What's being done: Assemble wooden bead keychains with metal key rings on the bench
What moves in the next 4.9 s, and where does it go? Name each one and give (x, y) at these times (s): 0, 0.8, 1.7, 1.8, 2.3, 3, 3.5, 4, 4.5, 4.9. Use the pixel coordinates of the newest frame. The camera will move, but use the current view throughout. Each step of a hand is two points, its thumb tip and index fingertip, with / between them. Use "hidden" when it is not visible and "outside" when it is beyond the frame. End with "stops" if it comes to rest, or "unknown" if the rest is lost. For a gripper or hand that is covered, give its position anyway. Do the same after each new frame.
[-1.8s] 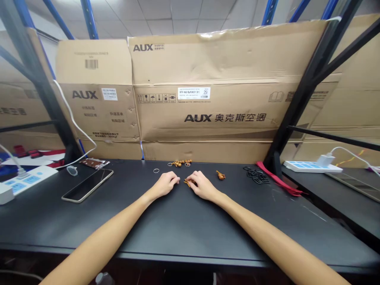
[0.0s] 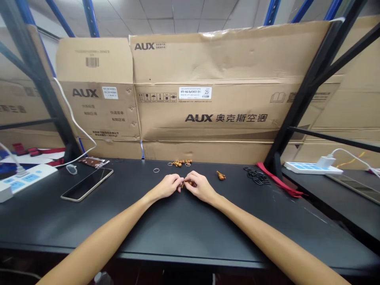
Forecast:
wooden bead gourd charm: (186, 183) (186, 186) (185, 183) (185, 183) (185, 185) (188, 182) (188, 182) (189, 183) (185, 165) (185, 165)
left hand: (184, 178)/(181, 186) (186, 182)/(180, 188) (185, 185)/(182, 188) (184, 185)/(182, 188) (184, 184)/(182, 187) (184, 185)/(183, 187) (183, 183)/(184, 186) (185, 187)/(182, 188) (182, 184)/(182, 177) (182, 184)/(182, 177)
right hand: (186, 183)/(184, 184) (186, 184)/(187, 186) (186, 184)/(184, 185) (186, 184)/(185, 185) (186, 183)/(186, 185) (188, 181)/(188, 182) (189, 180)/(189, 182) (187, 183)/(189, 186) (187, 184)/(188, 175) unknown

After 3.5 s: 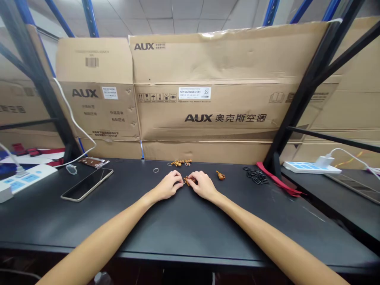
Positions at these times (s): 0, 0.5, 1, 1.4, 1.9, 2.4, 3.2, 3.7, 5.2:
wooden bead gourd charm: (188, 181) (188, 183) (184, 165) (184, 165) (184, 165) (184, 165) hidden hidden hidden
wooden bead gourd charm: (221, 176) (221, 176) (221, 176) (221, 176) (221, 176) (210, 177) (192, 179) stops
metal key ring: (156, 170) (156, 170) (156, 170) (156, 170) (156, 170) (164, 173) (180, 178) (180, 181) (182, 182)
left hand: (183, 183)/(184, 186) (185, 187)/(181, 188) (182, 184)/(182, 177) (181, 183)/(181, 177) (182, 183)/(182, 177) (174, 177)/(165, 170) (179, 182)/(182, 178) (178, 182)/(179, 182) (183, 184)/(182, 183)

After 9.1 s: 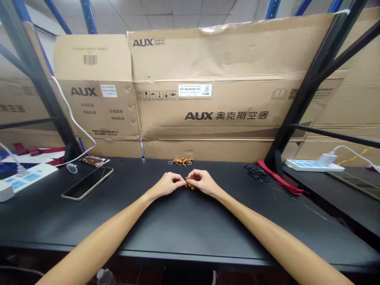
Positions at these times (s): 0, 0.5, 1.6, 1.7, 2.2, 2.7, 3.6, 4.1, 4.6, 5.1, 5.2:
wooden bead gourd charm: (191, 184) (187, 181) (186, 180) (185, 181) (186, 180) (185, 181) (184, 181) (186, 181) (186, 177) (183, 165) (183, 165)
left hand: (186, 182)/(185, 186) (183, 179)/(183, 182) (182, 182)/(181, 185) (182, 182)/(181, 184) (183, 183)/(181, 184) (183, 183)/(182, 185) (183, 183)/(181, 185) (183, 182)/(181, 185) (184, 184)/(180, 185) (184, 183)/(182, 175) (184, 183)/(182, 175)
right hand: (187, 181)/(189, 181) (186, 184)/(187, 178) (191, 181)/(189, 180) (189, 182)/(186, 182) (189, 182)/(186, 181) (188, 182)/(186, 182) (189, 182)/(186, 181) (189, 181)/(187, 181) (190, 179)/(190, 179) (186, 183)/(188, 174) (188, 182)/(189, 173)

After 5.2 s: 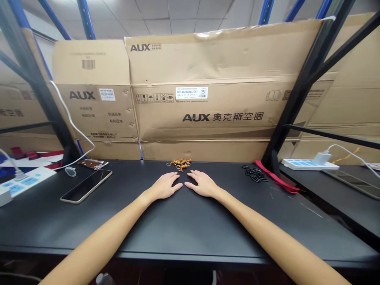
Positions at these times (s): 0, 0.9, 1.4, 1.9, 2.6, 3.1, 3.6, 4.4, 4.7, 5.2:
bunch of wooden bead keychains: (180, 164) (180, 164) (180, 164) (184, 163) (185, 175) (183, 176) (184, 172) stops
left hand: (182, 184)/(180, 176) (184, 187)/(182, 175) (181, 181)/(177, 171) (190, 171)/(185, 160) (188, 184)/(188, 175) (189, 188)/(187, 173) (187, 179)/(186, 181) stops

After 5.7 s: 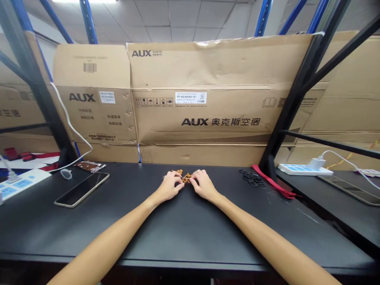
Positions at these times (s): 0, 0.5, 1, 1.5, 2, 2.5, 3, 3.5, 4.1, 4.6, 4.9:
left hand: (184, 184)/(183, 187) (184, 184)/(183, 188) (169, 175)/(167, 179) (167, 178)/(167, 178) (183, 190)/(184, 192) (183, 188)/(182, 190) (183, 188)/(182, 190) (183, 186)/(183, 189) (182, 186)/(183, 189) (181, 185)/(182, 187) (184, 186)/(184, 187)
right hand: (190, 179)/(191, 182) (191, 178)/(192, 182) (197, 176)/(200, 179) (201, 178)/(201, 177) (188, 187)/(184, 185) (187, 184)/(188, 188) stops

